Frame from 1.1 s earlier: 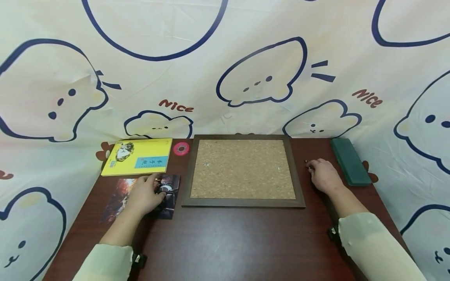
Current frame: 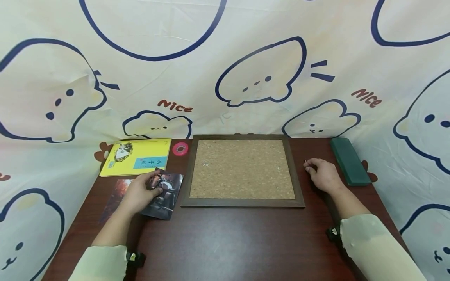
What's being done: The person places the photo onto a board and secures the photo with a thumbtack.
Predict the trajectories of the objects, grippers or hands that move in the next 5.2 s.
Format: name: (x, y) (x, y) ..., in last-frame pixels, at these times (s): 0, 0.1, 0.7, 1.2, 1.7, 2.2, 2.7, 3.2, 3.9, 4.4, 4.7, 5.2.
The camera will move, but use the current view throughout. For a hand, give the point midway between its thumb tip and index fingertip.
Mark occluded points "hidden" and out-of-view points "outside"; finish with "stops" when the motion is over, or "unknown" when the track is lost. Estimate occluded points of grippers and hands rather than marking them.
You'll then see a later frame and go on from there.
dark motorcycle photo: (164, 195) (163, 193) (166, 185) (176, 180) (188, 174) (195, 170) (202, 167) (208, 165) (215, 162) stops
small metal thumbtack: (305, 166) (305, 166) (299, 164) (291, 162) (281, 160) (272, 160) (264, 159) (254, 157) (241, 155) (232, 153) (228, 151) (222, 150)
left hand: (155, 180) (155, 179) (159, 171) (170, 165) (180, 160) (188, 158) (195, 155) (201, 153) (207, 151) (208, 153) stops
right hand: (302, 167) (301, 166) (296, 164) (288, 161) (278, 159) (268, 159) (259, 158) (250, 157) (236, 156) (228, 154) (224, 151) (219, 151)

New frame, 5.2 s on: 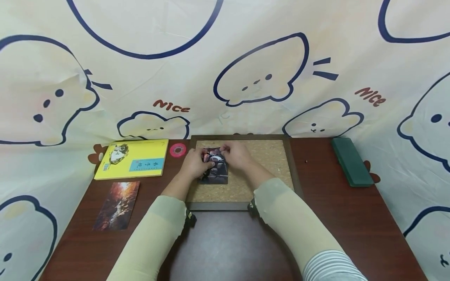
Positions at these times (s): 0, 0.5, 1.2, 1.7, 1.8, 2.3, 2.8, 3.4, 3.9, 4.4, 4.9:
right hand: (218, 152) (213, 152) (211, 150) (210, 150) (210, 150) (210, 149) (211, 150) (211, 147) stops

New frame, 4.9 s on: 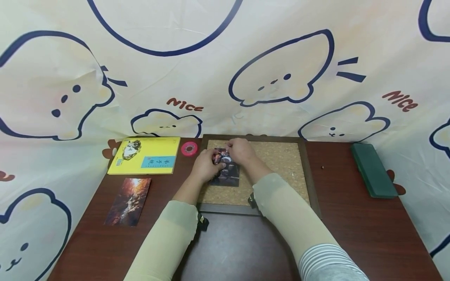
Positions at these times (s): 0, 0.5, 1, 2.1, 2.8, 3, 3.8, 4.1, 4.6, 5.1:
left hand: (217, 159) (216, 158) (217, 158) (215, 163) (207, 169) (205, 170) (186, 178) (174, 183) (152, 188) (133, 194)
right hand: (222, 146) (222, 154) (222, 155) (230, 159) (247, 166) (254, 168) (278, 172) (293, 172) (309, 171) (318, 167)

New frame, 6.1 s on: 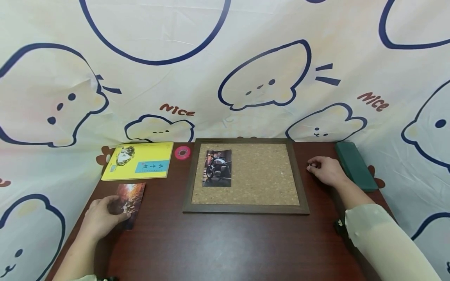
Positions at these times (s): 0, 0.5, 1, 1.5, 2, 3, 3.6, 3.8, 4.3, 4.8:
orange-red photo: (127, 205) (128, 206) (132, 204) (141, 197) (152, 191) (184, 174) (198, 169) (203, 167) (215, 164) (229, 166)
small metal thumbtack: (309, 165) (308, 166) (308, 166) (306, 166) (303, 166) (298, 165) (290, 166) (288, 166) (283, 164) (279, 162)
left hand: (117, 206) (116, 206) (119, 202) (128, 194) (141, 187) (166, 173) (181, 171) (186, 170) (198, 166) (213, 167)
right hand: (304, 165) (305, 166) (305, 167) (302, 166) (299, 165) (294, 165) (286, 165) (284, 165) (279, 164) (273, 163)

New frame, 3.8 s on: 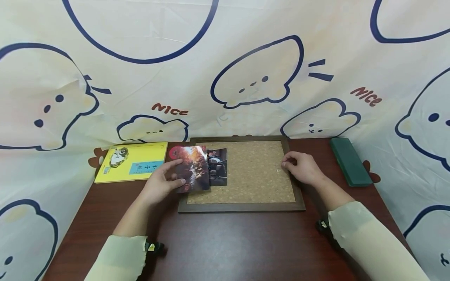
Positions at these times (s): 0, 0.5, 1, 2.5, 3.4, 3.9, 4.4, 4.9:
orange-red photo: (192, 169) (205, 165) (220, 167) (250, 166) stops
small metal thumbtack: (283, 163) (278, 162) (274, 160) (256, 153) (250, 152) hidden hidden hidden
left hand: (180, 170) (193, 166) (208, 167) (238, 166) (241, 171) stops
right hand: (279, 163) (274, 161) (269, 160) (251, 154) (246, 152) stops

